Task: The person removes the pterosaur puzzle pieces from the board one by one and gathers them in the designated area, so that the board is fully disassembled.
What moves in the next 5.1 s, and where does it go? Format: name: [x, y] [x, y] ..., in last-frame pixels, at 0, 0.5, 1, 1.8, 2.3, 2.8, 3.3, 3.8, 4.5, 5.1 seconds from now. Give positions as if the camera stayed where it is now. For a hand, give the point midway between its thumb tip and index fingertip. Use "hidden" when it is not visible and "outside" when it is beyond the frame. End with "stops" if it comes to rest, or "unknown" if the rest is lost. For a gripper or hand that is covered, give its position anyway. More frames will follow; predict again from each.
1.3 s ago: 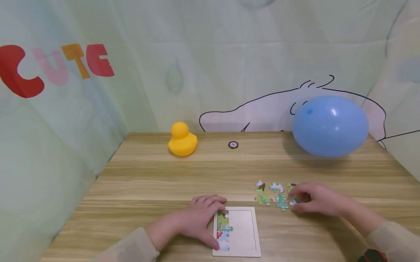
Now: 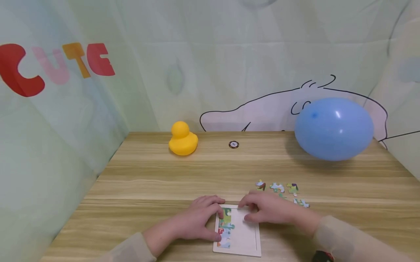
left hand: [215, 227] [215, 226] [214, 226] [214, 219] stops
right hand: [233, 212] [225, 213] [225, 214] [225, 215] [225, 214] [225, 213] [224, 215] [220, 215] [224, 213] [224, 213]

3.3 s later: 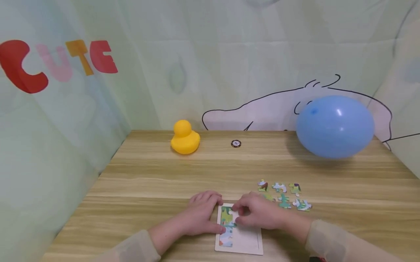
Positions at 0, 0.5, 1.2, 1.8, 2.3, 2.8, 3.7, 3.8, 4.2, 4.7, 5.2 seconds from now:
green corner puzzle piece: [226, 214] [227, 214] [227, 215] [227, 214] [226, 213] [225, 213] [225, 212] [225, 212] [225, 211] [231, 211] [243, 209]
right hand: [225, 214] [222, 214] [226, 212] [226, 212] [226, 211] [225, 211] [221, 209] [221, 209] [219, 209] [225, 209] [237, 206]

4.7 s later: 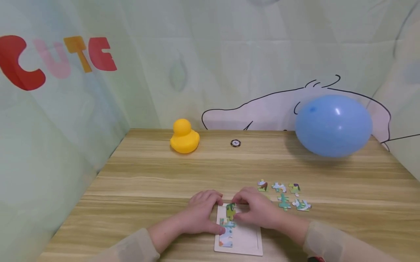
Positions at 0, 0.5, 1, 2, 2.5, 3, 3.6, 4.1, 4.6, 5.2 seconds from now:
green corner puzzle piece: [230, 211] [242, 209] [256, 205] [266, 214] stops
right hand: [225, 208] [237, 206] [250, 204] [260, 212] [261, 217] [258, 215] [231, 214] [220, 225] stops

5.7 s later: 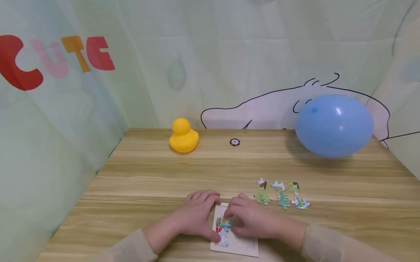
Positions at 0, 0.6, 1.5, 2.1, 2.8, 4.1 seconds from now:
teal and red puzzle piece: [223, 223] [222, 223] [236, 216] [252, 211] [277, 213] [285, 219]
right hand: [220, 221] [219, 220] [233, 213] [249, 209] [272, 211] [280, 219]

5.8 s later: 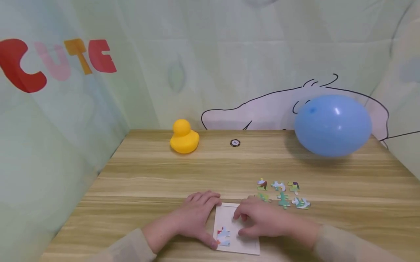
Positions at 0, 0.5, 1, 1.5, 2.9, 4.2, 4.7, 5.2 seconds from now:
pale blue corner puzzle piece: [223, 237] [223, 237] [224, 236] [224, 236] [257, 216] [300, 216] [306, 220] [307, 220]
right hand: [229, 225] [220, 227] [219, 232] [219, 231] [251, 210] [292, 210] [296, 215] [297, 215]

